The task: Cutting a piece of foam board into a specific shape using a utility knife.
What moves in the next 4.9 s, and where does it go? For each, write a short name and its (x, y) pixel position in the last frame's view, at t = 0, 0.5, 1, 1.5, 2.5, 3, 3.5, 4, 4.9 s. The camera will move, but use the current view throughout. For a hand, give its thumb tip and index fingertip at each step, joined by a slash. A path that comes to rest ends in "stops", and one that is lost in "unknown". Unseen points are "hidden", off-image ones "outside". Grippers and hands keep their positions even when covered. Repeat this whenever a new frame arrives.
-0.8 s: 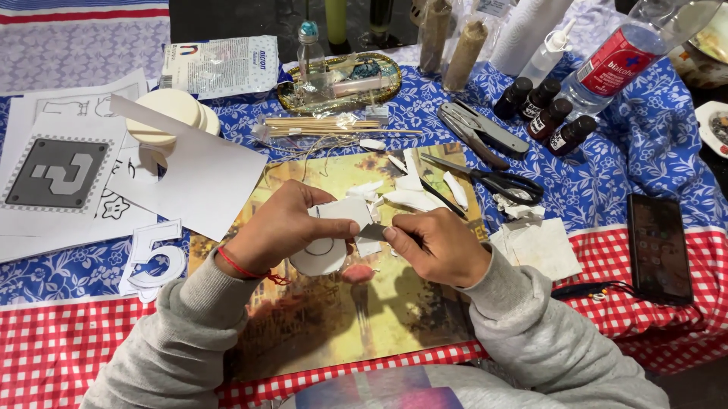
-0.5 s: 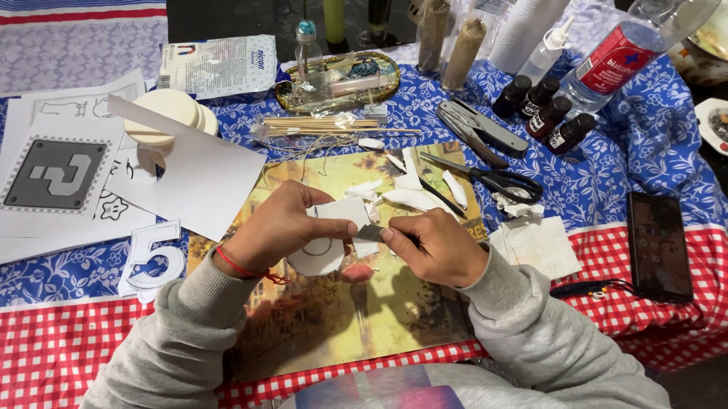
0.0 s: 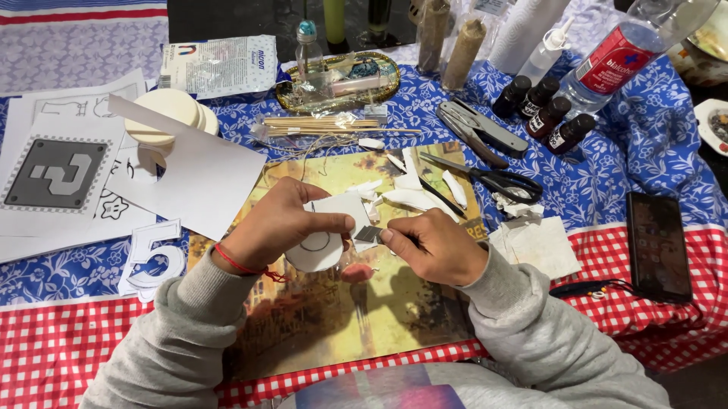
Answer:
white foam number five: (326, 231) (324, 223) (327, 227) (327, 228) (353, 218) (356, 236) (350, 238) (356, 246) (356, 249)
red and black utility knife: (409, 241) (414, 247) (409, 233) (413, 231) (421, 219) (431, 225) (433, 214) (429, 224) (443, 208)
left hand: (349, 223)/(343, 221) (343, 213)/(342, 219) (345, 218)/(341, 216) (348, 217)/(344, 220) (362, 214)/(364, 213) (375, 226)/(378, 208) (361, 215)/(365, 206) (368, 228)/(372, 209) (368, 228)/(371, 214)
right hand: (384, 236)/(401, 249) (389, 243)/(408, 254) (386, 226)/(402, 241) (389, 222)/(395, 235) (385, 225)/(388, 220) (398, 210)/(391, 199) (394, 227)/(409, 210) (389, 233)/(414, 227) (411, 203)/(427, 208)

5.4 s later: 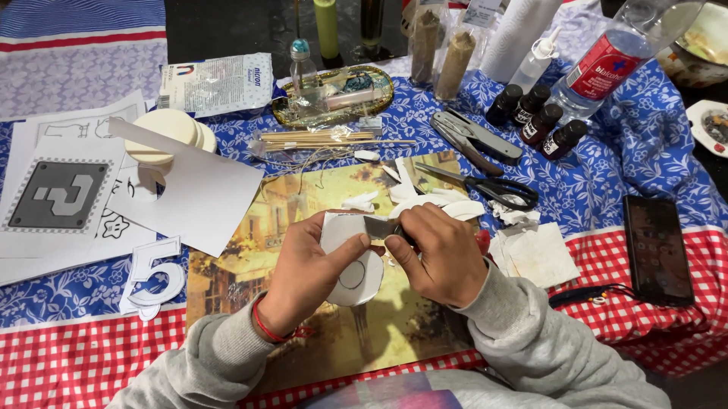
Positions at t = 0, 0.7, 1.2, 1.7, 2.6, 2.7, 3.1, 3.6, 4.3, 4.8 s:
white foam number five: (353, 258) (352, 258) (347, 259) (355, 262) (370, 249) (371, 250) (364, 232) (383, 212) (389, 215) (395, 213)
red and black utility knife: (422, 234) (421, 234) (432, 228) (444, 215) (425, 235) (427, 233) (436, 221) (435, 225) (430, 234) (435, 230)
left hand: (364, 239)/(367, 223) (363, 238)/(366, 222) (358, 238)/(361, 224) (368, 246)/(370, 236) (362, 223)/(375, 222) (362, 222)/(378, 216) (346, 215)/(362, 213) (372, 241)/(365, 213) (370, 242)/(378, 228) (373, 249)/(381, 239)
right hand: (387, 240)/(409, 239) (385, 237)/(404, 236) (405, 223)/(417, 222) (413, 207)/(407, 220) (391, 233)/(399, 241) (394, 233)/(400, 239) (402, 210)/(392, 200) (408, 221)/(407, 216) (402, 233)/(389, 220) (409, 227)/(395, 219)

